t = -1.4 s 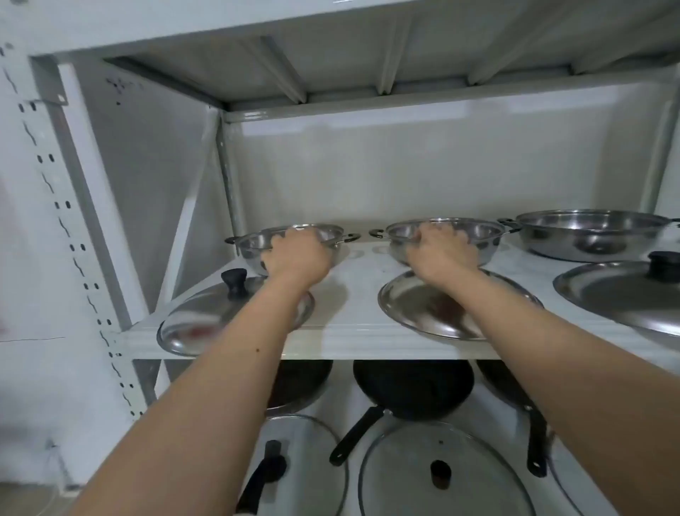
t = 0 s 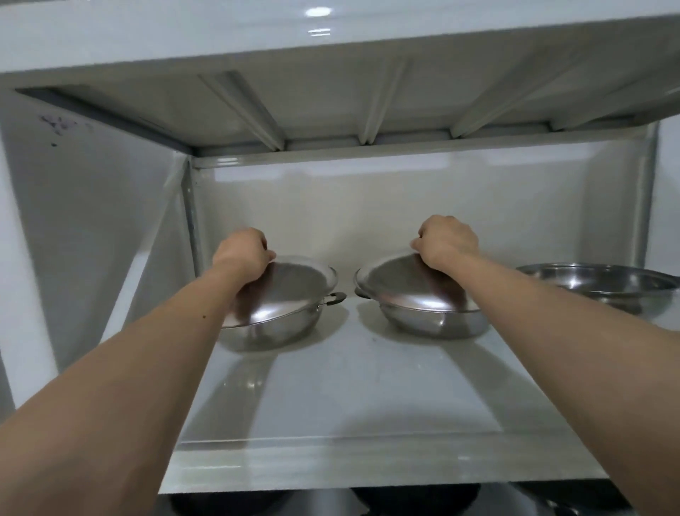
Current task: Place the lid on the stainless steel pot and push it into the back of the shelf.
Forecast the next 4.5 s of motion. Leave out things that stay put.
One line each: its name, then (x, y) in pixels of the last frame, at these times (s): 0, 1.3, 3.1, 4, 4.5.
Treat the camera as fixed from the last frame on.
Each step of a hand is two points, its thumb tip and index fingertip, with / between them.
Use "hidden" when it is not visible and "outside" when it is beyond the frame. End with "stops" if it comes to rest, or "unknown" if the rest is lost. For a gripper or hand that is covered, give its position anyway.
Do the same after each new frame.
stainless steel lid with black knob: hidden hidden outside (611, 275) (619, 275)
stainless steel two-handled pot: (600, 287) (600, 287) (589, 311) (586, 313) (597, 308)
left hand: (271, 250)/(262, 248) (272, 263)/(266, 265) (586, 261)/(568, 276) (527, 274)/(515, 280) (527, 267)/(514, 265)
right hand: (421, 239)/(426, 235) (431, 259)/(439, 252) outside (591, 245)/(582, 245) (583, 235)/(580, 226)

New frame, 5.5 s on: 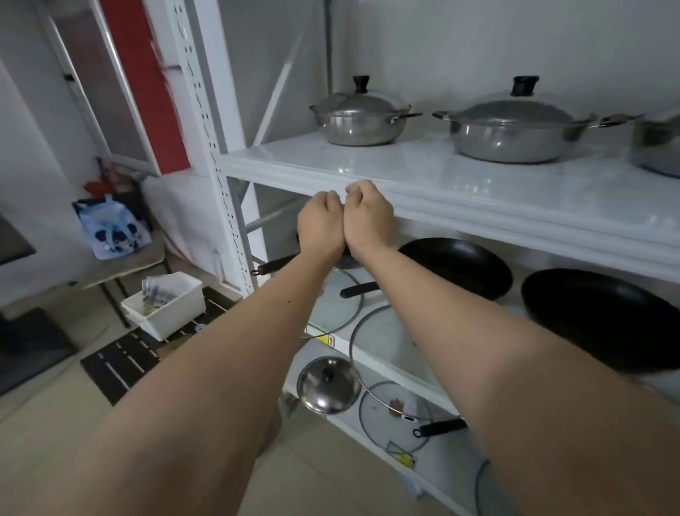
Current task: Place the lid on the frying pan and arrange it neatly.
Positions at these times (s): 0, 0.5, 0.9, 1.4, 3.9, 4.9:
glass lid with black lever handle: (331, 303) (331, 303) (294, 276) (301, 293) (334, 232) (336, 234)
dark frying pan with wooden handle: hidden (316, 219) (324, 228) (328, 230) (329, 237) (334, 241)
large black frying pan with black handle: (457, 268) (457, 268) (457, 268) (457, 268) (457, 268) (443, 270)
left hand: (329, 197)/(340, 216) (306, 236)/(306, 252) (290, 261)/(289, 253) (287, 272)/(284, 261) (304, 265)/(300, 264) (385, 292)/(384, 282)
right hand: (358, 188)/(346, 189) (322, 238)/(316, 242) (300, 280)/(306, 275) (301, 293)/(296, 287) (340, 222)/(342, 218) (426, 299)/(433, 294)

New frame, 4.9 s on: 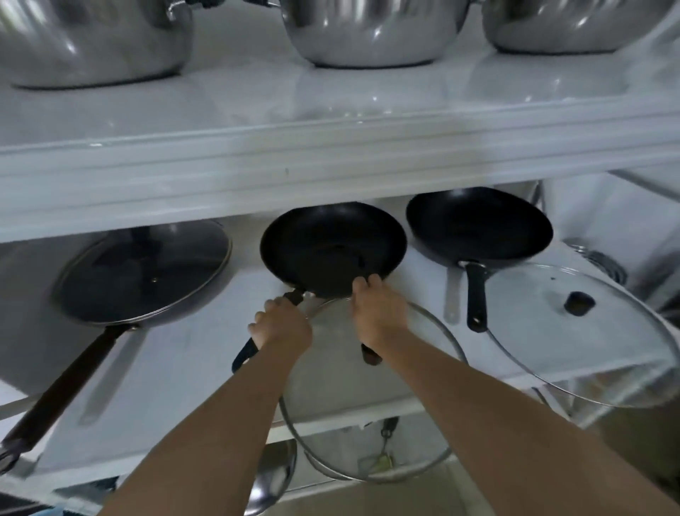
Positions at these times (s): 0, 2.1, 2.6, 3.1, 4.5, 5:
glass lid with brown knob: (372, 388) hidden (345, 259) (336, 253) stops
large black frying pan with black handle: (334, 248) (331, 287) (346, 269) stops
glass lid with brown knob: (579, 333) (579, 333) (579, 333) (610, 320) (623, 261) (529, 229)
black frying pan with black handle: (478, 226) (478, 226) (478, 226) (511, 225) (479, 231) (478, 235)
left hand: (293, 319)/(279, 305) (280, 291)/(267, 292) (336, 265)/(319, 237) (507, 273)/(484, 269) (481, 281)/(467, 275) (474, 278)/(459, 274)

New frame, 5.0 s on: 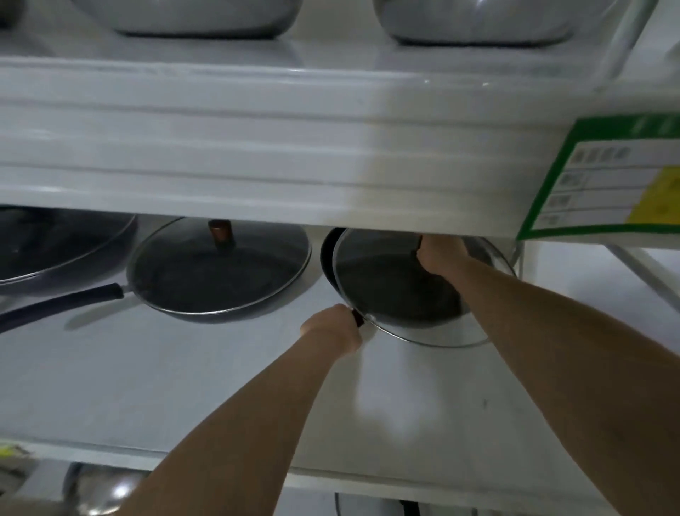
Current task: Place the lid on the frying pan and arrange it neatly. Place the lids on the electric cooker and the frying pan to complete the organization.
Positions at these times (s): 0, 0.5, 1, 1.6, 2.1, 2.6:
glass lid with brown knob: (425, 285) (412, 269) (404, 267) (314, 286) (314, 286) hidden
left hand: (350, 330)/(343, 319) (351, 329)/(342, 319) (324, 260)/(331, 275) (79, 264)/(93, 285) outside (9, 464)/(8, 485)
right hand: (424, 243)/(427, 243) (403, 232)/(408, 235) (382, 234)/(378, 246) (148, 268)/(129, 271) outside (46, 458)/(26, 469)

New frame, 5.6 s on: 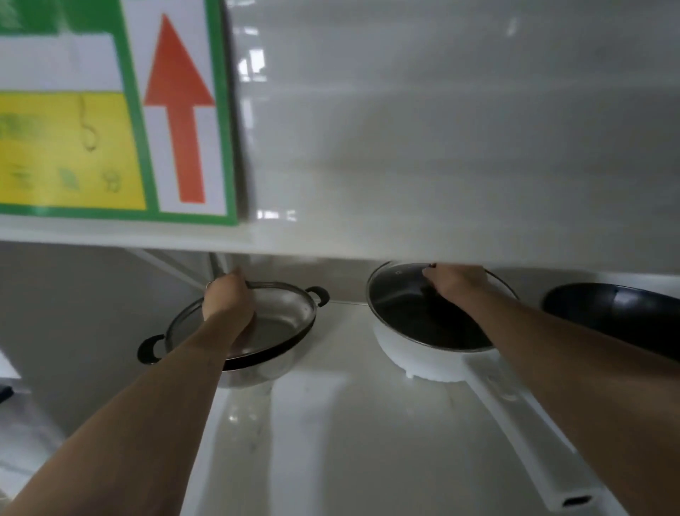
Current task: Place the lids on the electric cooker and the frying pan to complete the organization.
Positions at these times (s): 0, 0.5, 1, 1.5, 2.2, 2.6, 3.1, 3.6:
small steel lid with black knob: (246, 322) (249, 324) (371, 349) stops
black wok with loop-tipped handle: (616, 314) (616, 314) (616, 314) outside outside outside outside outside
left hand: (239, 290)/(239, 288) (242, 296)/(242, 287) (588, 299)/(554, 298) (678, 468)/(640, 428) outside/(668, 450) outside/(669, 444) outside/(647, 443) outside/(643, 452)
right hand: (431, 272)/(436, 273) (428, 273)/(439, 273) (574, 290)/(576, 277) outside outside outside outside outside

